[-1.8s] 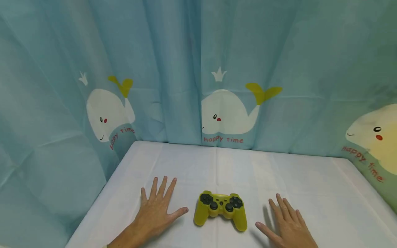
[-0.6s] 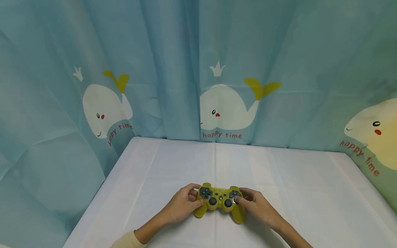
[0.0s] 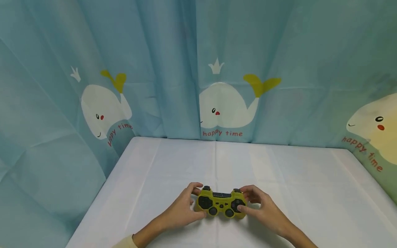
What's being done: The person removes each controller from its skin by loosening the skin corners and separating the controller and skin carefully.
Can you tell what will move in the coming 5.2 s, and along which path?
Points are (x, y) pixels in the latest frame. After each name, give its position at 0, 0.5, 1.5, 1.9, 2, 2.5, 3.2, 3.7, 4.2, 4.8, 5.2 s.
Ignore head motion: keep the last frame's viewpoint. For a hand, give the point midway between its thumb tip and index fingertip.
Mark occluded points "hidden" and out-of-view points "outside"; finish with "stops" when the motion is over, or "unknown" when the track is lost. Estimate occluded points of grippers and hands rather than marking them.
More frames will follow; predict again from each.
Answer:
black game controller: (221, 201) (224, 207) (224, 213) (224, 215) (224, 215) (223, 215) (224, 216) (224, 215) (224, 213) (224, 211) (224, 209)
yellow silicone controller skin: (221, 205) (226, 213) (226, 219) (226, 221) (226, 221) (226, 222) (226, 222) (226, 220) (226, 219) (227, 216) (226, 215)
left hand: (207, 197) (221, 210) (219, 217) (219, 219) (219, 219) (219, 219) (219, 220) (219, 219) (219, 217) stops
right hand: (238, 197) (230, 200) (233, 207) (235, 207) (234, 206) (232, 204) (236, 206) (235, 205) (243, 207) (246, 211) (243, 206)

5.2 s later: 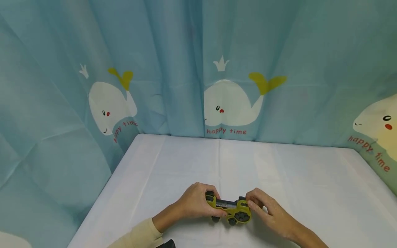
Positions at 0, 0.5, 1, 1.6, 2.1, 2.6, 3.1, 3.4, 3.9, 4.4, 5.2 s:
black game controller: (227, 206) (226, 205) (226, 201) (226, 194) (226, 192) (224, 197) (225, 197) (224, 194) (224, 194) stops
yellow silicone controller skin: (230, 211) (228, 212) (227, 207) (227, 199) (226, 197) (223, 202) (221, 202) (221, 200) (217, 199) stops
left hand: (223, 211) (222, 210) (223, 205) (221, 197) (221, 197) (221, 201) (221, 202) (220, 197) (217, 185) (218, 189) (212, 184)
right hand: (247, 203) (236, 211) (235, 205) (240, 198) (243, 198) (223, 196) (223, 201) (224, 199) (227, 199) (227, 201) (229, 203)

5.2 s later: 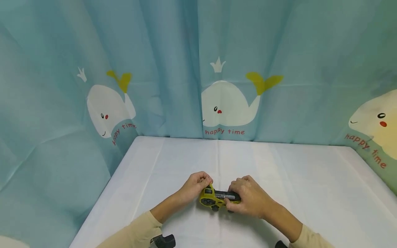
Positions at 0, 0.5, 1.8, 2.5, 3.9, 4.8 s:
black game controller: (223, 196) (223, 196) (223, 190) stops
left hand: (211, 183) (207, 183) (215, 187) (218, 190) (216, 189) (212, 186)
right hand: (228, 202) (230, 199) (229, 195) stops

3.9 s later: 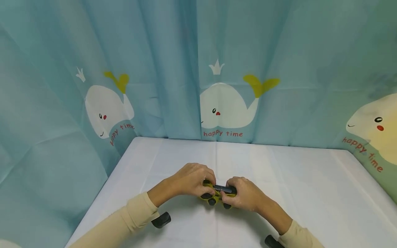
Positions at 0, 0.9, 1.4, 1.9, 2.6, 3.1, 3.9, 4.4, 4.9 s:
left hand: (213, 191) (210, 188) (205, 192) (201, 194) (199, 185) (220, 183) (217, 191) stops
right hand: (225, 195) (226, 196) (224, 195) (224, 194) (223, 191) (230, 178) (245, 200) (248, 189) (240, 195)

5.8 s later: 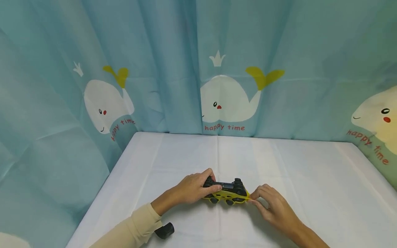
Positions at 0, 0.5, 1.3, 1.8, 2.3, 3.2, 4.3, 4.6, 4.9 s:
left hand: (218, 187) (218, 184) (208, 186) (205, 190) (203, 195) (199, 202) (202, 187) (201, 194) (202, 194)
right hand: (249, 204) (247, 206) (237, 186) (238, 187) (232, 188) (234, 184) (236, 191) (236, 198) (235, 199)

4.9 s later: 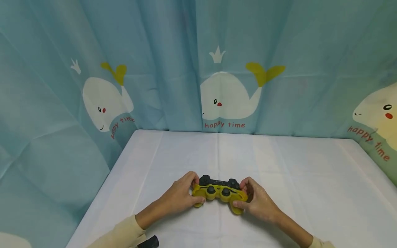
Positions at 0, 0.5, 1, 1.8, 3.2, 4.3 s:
yellow silicone controller skin: (219, 194) (219, 194) (217, 194) (219, 195) (222, 198) (221, 203)
left hand: (203, 192) (216, 192) (214, 192) (216, 194) (217, 196) (204, 202)
right hand: (236, 197) (219, 191) (216, 187) (221, 195) (226, 190) (236, 216)

